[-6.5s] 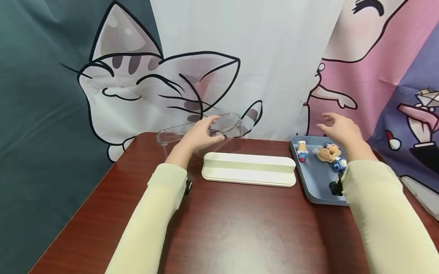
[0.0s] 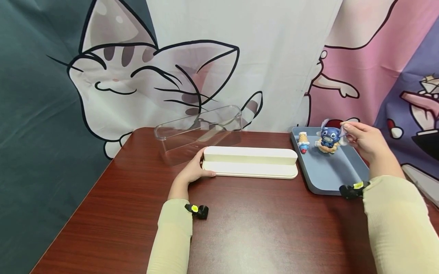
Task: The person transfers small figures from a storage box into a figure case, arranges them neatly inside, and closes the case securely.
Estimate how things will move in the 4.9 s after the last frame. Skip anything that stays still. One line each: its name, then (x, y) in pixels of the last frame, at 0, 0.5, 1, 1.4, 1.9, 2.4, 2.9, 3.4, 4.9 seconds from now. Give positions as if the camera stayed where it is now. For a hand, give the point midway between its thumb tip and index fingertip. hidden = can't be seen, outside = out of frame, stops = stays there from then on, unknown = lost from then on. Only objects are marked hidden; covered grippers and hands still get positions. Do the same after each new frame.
blue Stitch figure: (330, 137) (324, 135) (316, 133) (310, 132) (302, 131) (289, 132) (281, 133) (271, 134) (241, 141)
right hand: (344, 125) (339, 123) (330, 119) (325, 118) (314, 117) (301, 119) (293, 120) (282, 121) (249, 127)

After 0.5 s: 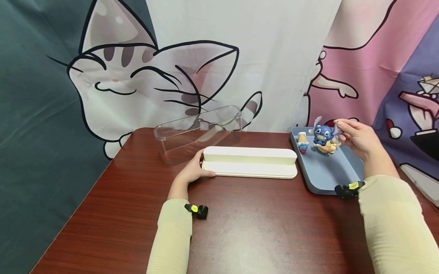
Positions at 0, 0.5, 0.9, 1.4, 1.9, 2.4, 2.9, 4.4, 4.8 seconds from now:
blue Stitch figure: (323, 135) (315, 133) (309, 132) (301, 131) (288, 132) (280, 133) (270, 134) (240, 141) (235, 143)
right hand: (338, 123) (329, 119) (324, 118) (313, 117) (300, 119) (292, 120) (281, 121) (248, 127) (244, 129)

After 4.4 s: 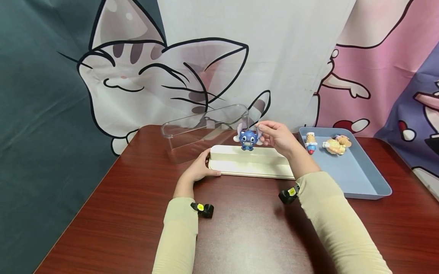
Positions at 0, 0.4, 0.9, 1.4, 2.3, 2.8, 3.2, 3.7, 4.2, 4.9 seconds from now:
blue Stitch figure: (248, 140) (243, 142) (237, 143) (230, 149) (223, 159) stops
right hand: (257, 127) (252, 128) (246, 130) (237, 136) (227, 149) (229, 149) (230, 150) (231, 148) (232, 150) (289, 116)

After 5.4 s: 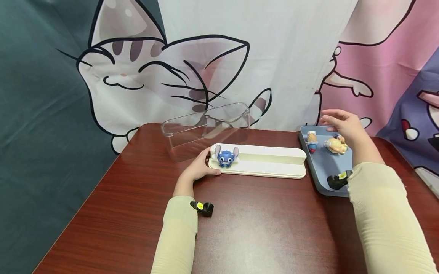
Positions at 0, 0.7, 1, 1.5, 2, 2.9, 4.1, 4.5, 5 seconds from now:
yellow figure with white chef hat: (335, 145) (335, 145) (335, 145) (332, 145) hidden hidden (321, 122) (315, 121) (303, 121)
right hand: (323, 114) (337, 128) (335, 136) (331, 145) unknown

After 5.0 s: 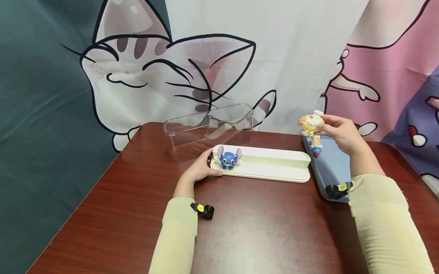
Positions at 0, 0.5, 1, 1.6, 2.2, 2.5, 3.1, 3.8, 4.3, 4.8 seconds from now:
yellow figure with white chef hat: (311, 123) (302, 127) (297, 128) (289, 132) (279, 134) (275, 136) (269, 140) (265, 144) (261, 149) (258, 150)
right hand: (319, 122) (310, 124) (304, 126) (295, 129) (285, 131) (282, 133) (275, 136) (270, 141) (265, 146) (263, 147)

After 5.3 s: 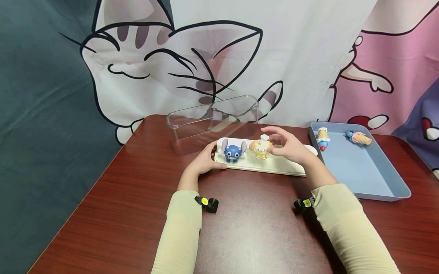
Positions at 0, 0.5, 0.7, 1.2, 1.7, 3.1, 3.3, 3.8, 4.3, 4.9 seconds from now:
yellow figure with white chef hat: (261, 148) (260, 151) (259, 151) (259, 154) stops
right hand: (265, 141) (264, 147) (263, 147) (265, 148) (265, 151) (263, 149) (262, 149) (283, 131) (317, 123) (328, 135)

